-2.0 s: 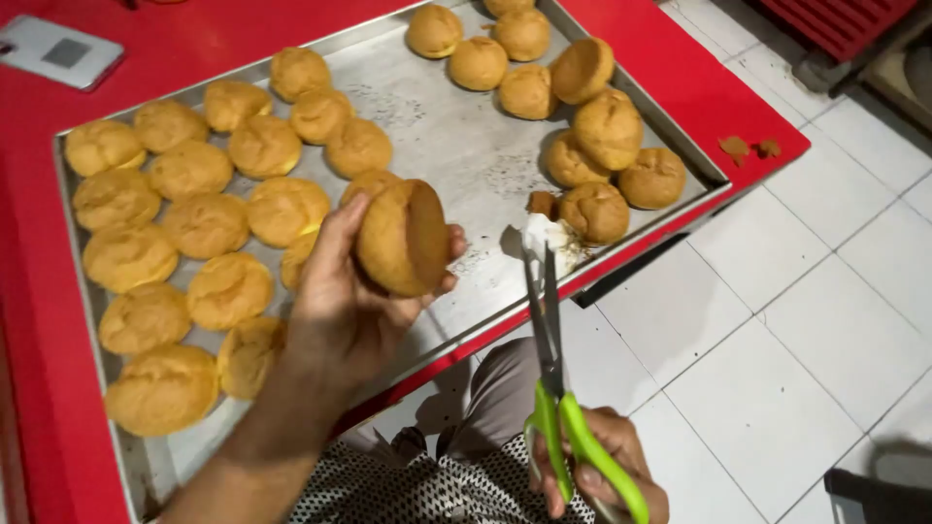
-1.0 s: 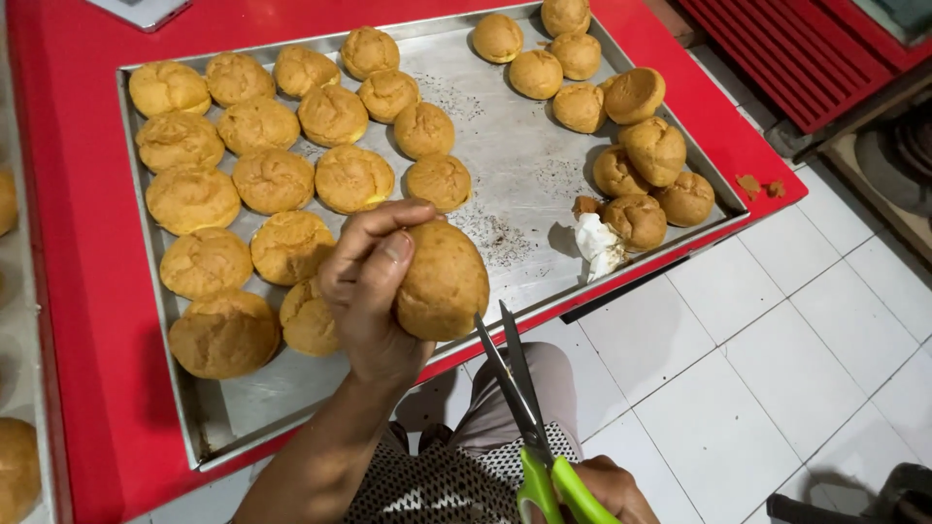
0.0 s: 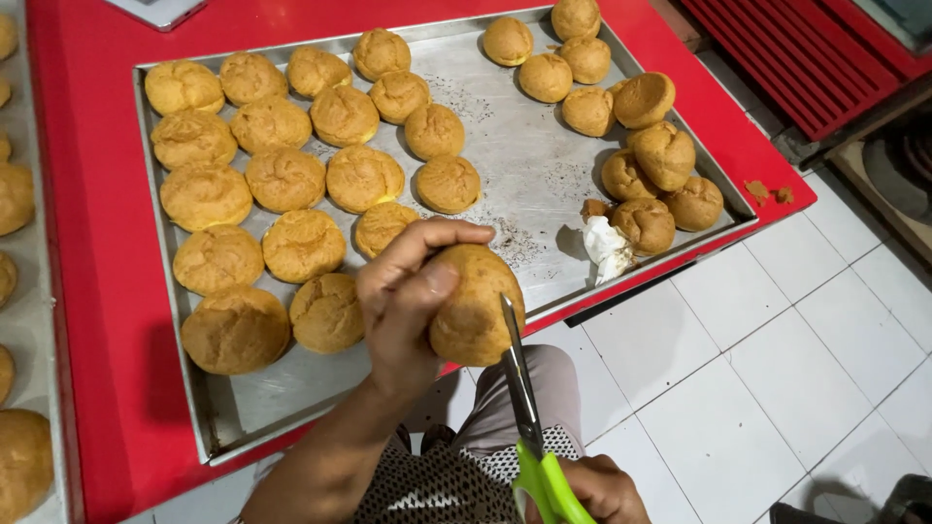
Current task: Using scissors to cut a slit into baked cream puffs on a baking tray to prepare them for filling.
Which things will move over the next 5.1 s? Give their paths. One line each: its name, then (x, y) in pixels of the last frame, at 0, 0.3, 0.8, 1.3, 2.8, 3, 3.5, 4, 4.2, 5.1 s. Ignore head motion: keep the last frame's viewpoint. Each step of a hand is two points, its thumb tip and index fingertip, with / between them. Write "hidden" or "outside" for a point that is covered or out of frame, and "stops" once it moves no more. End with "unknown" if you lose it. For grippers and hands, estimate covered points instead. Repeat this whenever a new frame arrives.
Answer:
green-handled scissors: (532, 440) (519, 424) (532, 429) (527, 442) (518, 443) (518, 431) (529, 435) (523, 427) (519, 427) (528, 421)
round golden cream puff: (473, 304) (453, 295) (460, 302) (457, 314) (452, 313) (459, 308) (464, 314) (466, 303) (460, 302) (471, 302)
left hand: (442, 284)/(486, 235) (406, 278)/(462, 240) (434, 287)/(476, 249) (447, 304)/(478, 261) (443, 291)/(442, 213) (441, 300)/(454, 245) (478, 340)/(470, 239) (469, 323)/(434, 220) (472, 333)/(447, 242) (472, 332)/(459, 252)
right hand: (525, 506)/(514, 490) (528, 502)/(505, 479) (523, 509)/(505, 491) (515, 509)/(512, 472) (518, 510)/(507, 495) (513, 505)/(518, 496) (577, 505)/(530, 511) (529, 503)/(516, 487) (531, 502)/(513, 488) (538, 502)/(521, 494)

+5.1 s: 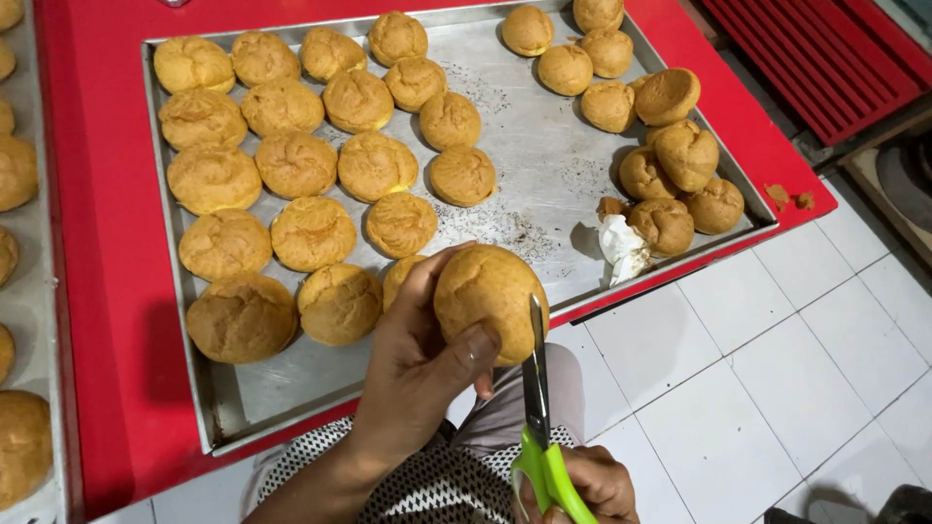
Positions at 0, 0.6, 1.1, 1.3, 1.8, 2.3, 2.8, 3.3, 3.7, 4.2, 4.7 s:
green-handled scissors: (539, 425) (541, 429) (542, 433) (537, 432) (531, 428) (539, 425) (578, 429) (587, 419) (579, 414) (577, 402) (565, 422)
round golden cream puff: (491, 303) (485, 293) (486, 310) (484, 311) (479, 303) (481, 307) (527, 332) (563, 342) (549, 339) (535, 318) (521, 319)
left hand: (492, 334)/(479, 251) (493, 328)/(460, 233) (507, 380)/(479, 248) (505, 378)/(483, 248) (501, 355)/(462, 238) (508, 368)/(468, 247) (527, 410)/(465, 250) (512, 412)/(529, 304) (534, 409)/(515, 312) (509, 388)/(511, 285) (477, 396)/(482, 261)
right hand: (547, 508)/(529, 498) (561, 507)/(546, 503) (560, 502)/(553, 502) (554, 510)/(533, 503) (538, 509)/(528, 502) (564, 514)/(531, 494) (596, 504)/(572, 473) (617, 483)/(562, 437) (616, 477)/(569, 488) (624, 471)/(570, 461) (575, 513)/(548, 473)

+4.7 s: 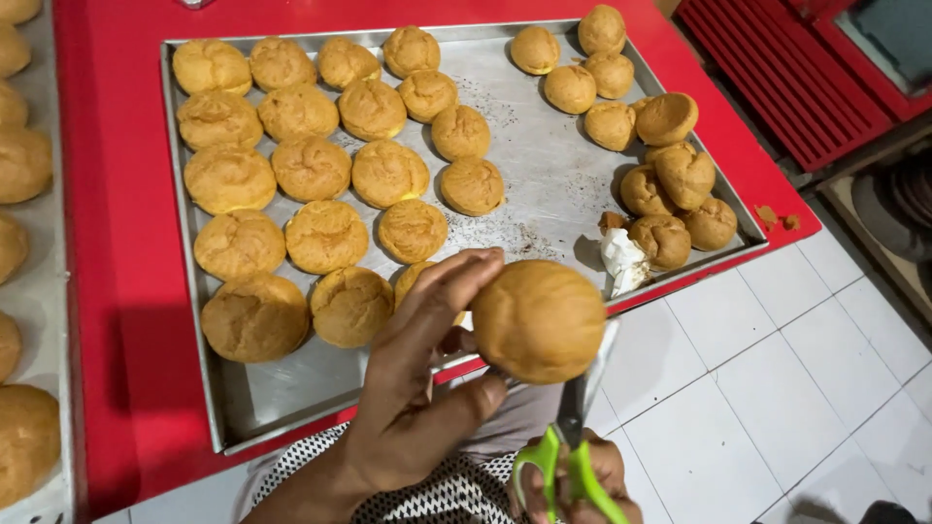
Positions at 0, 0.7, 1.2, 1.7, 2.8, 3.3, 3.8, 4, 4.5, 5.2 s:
green-handled scissors: (569, 425) (541, 439) (542, 441) (533, 423) (532, 442) (549, 438) (547, 428) (545, 427) (540, 424) (542, 417)
round golden cream puff: (539, 320) (497, 328) (500, 326) (481, 309) (461, 294) (473, 297) (473, 291) (460, 283) (464, 286) (485, 315)
left hand: (493, 393)/(502, 263) (518, 392)/(509, 259) (516, 393)/(521, 254) (508, 369)/(505, 254) (467, 312)/(452, 239) (475, 338)/(441, 281) (480, 325)/(482, 294) (448, 315)/(453, 274) (461, 312)/(460, 263) (482, 342)/(481, 306)
right hand: (578, 514)/(553, 475) (561, 522)/(523, 497) (562, 515)/(533, 509) (547, 507)/(520, 481) (574, 523)/(540, 504) outside/(543, 500) outside/(542, 497) (578, 520)/(561, 505) (564, 515)/(559, 505) (559, 501)/(562, 500)

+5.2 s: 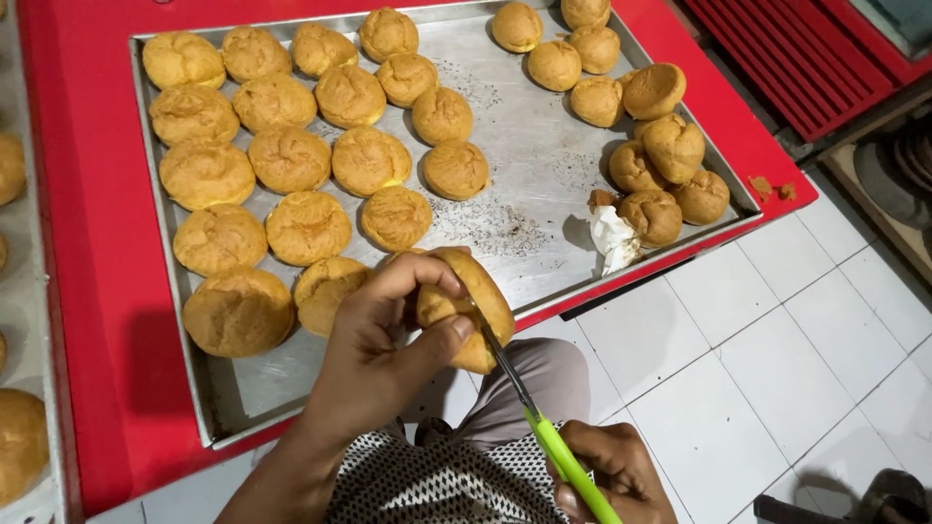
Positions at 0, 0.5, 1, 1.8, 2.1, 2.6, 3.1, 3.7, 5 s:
green-handled scissors: (530, 408) (536, 412) (534, 411) (526, 414) (529, 417) (520, 415) (538, 419) (548, 420) (694, 361)
round golden cream puff: (465, 309) (463, 300) (467, 312) (461, 318) (451, 310) (450, 306) (439, 287) (407, 224) (477, 226)
left hand: (463, 335)/(460, 299) (451, 314)/(451, 261) (462, 340)/(461, 278) (458, 355)/(452, 279) (451, 343)/(447, 267) (440, 325)/(450, 261) (433, 306)/(439, 243) (430, 241)/(382, 160) (509, 249)/(537, 227)
right hand: (549, 491)/(553, 489) (569, 501)/(534, 477) (563, 496)/(557, 494) (573, 502)/(536, 489) (548, 494)/(560, 494) (538, 487)/(546, 497) (580, 507)/(568, 503) (585, 499)/(571, 499) (713, 443)/(676, 426)

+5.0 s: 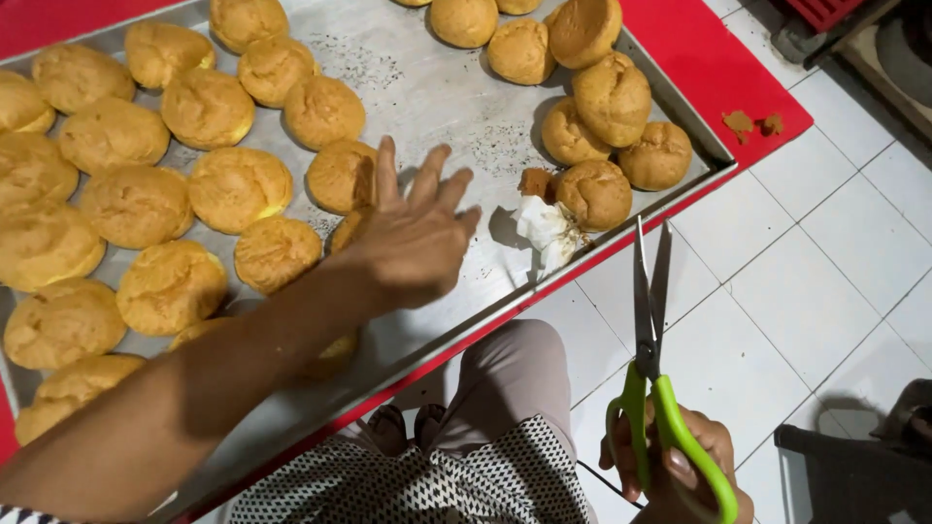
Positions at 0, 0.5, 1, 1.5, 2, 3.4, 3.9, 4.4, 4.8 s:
green-handled scissors: (648, 357) (640, 341) (650, 333) (658, 328) (649, 326) (606, 401) (442, 459) (426, 477) (512, 430)
oval golden cream puff: (612, 99) (612, 99) (612, 99) (612, 99) (612, 99) (496, 197) (296, 312) (163, 358) (145, 363)
crumpled white tissue: (548, 233) (548, 233) (548, 233) (546, 249) (539, 253) (540, 217) stops
left hand: (433, 248)/(469, 212) (412, 286)/(421, 266) (474, 255)/(467, 217) (544, 242)/(554, 226) (515, 254)/(525, 259) (454, 206)/(481, 117) (189, 274)/(232, 248) (21, 299)/(115, 271) (5, 295)/(75, 275)
right hand: (668, 453)/(629, 433) (653, 430)/(618, 418) (664, 422)/(625, 411) (673, 413)/(636, 402) (666, 410)/(639, 390) (653, 510)/(589, 475) outside/(453, 520) (449, 504)/(446, 517) (543, 440)/(553, 434)

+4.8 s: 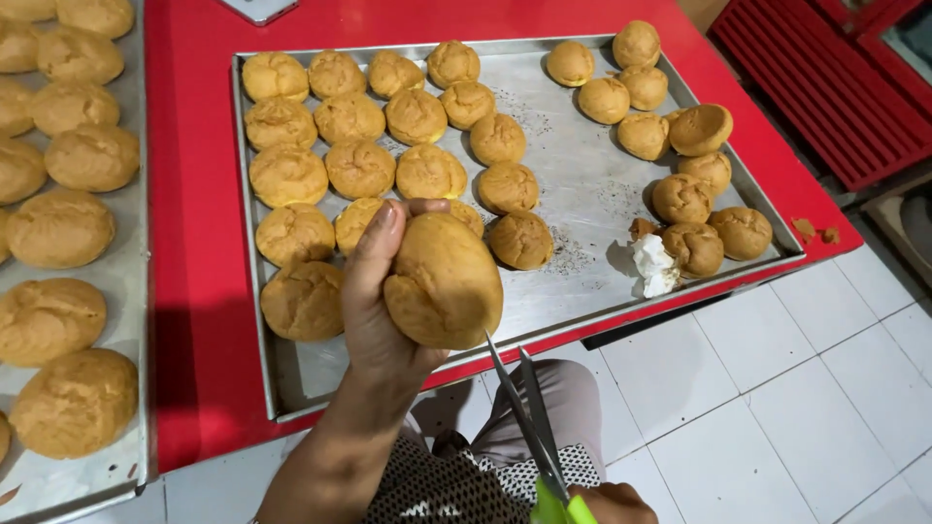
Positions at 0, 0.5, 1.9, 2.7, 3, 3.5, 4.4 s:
green-handled scissors: (553, 480) (556, 465) (551, 455) (557, 438) (561, 445) stops
oval golden cream puff: (443, 281) (472, 294) (499, 328) (513, 302) (500, 303) (497, 326) (495, 303)
left hand: (387, 215)/(428, 212) (435, 234)/(464, 224) (495, 280)/(513, 259) (489, 316)/(491, 239) (488, 329)/(487, 234) (511, 381)/(508, 260) (509, 362)/(465, 244)
right hand: (584, 497)/(596, 494) (569, 503)/(560, 489) (541, 521)/(543, 481) (554, 508)/(549, 507) (574, 507)/(552, 515) (545, 520)/(544, 498) (550, 510)/(550, 519)

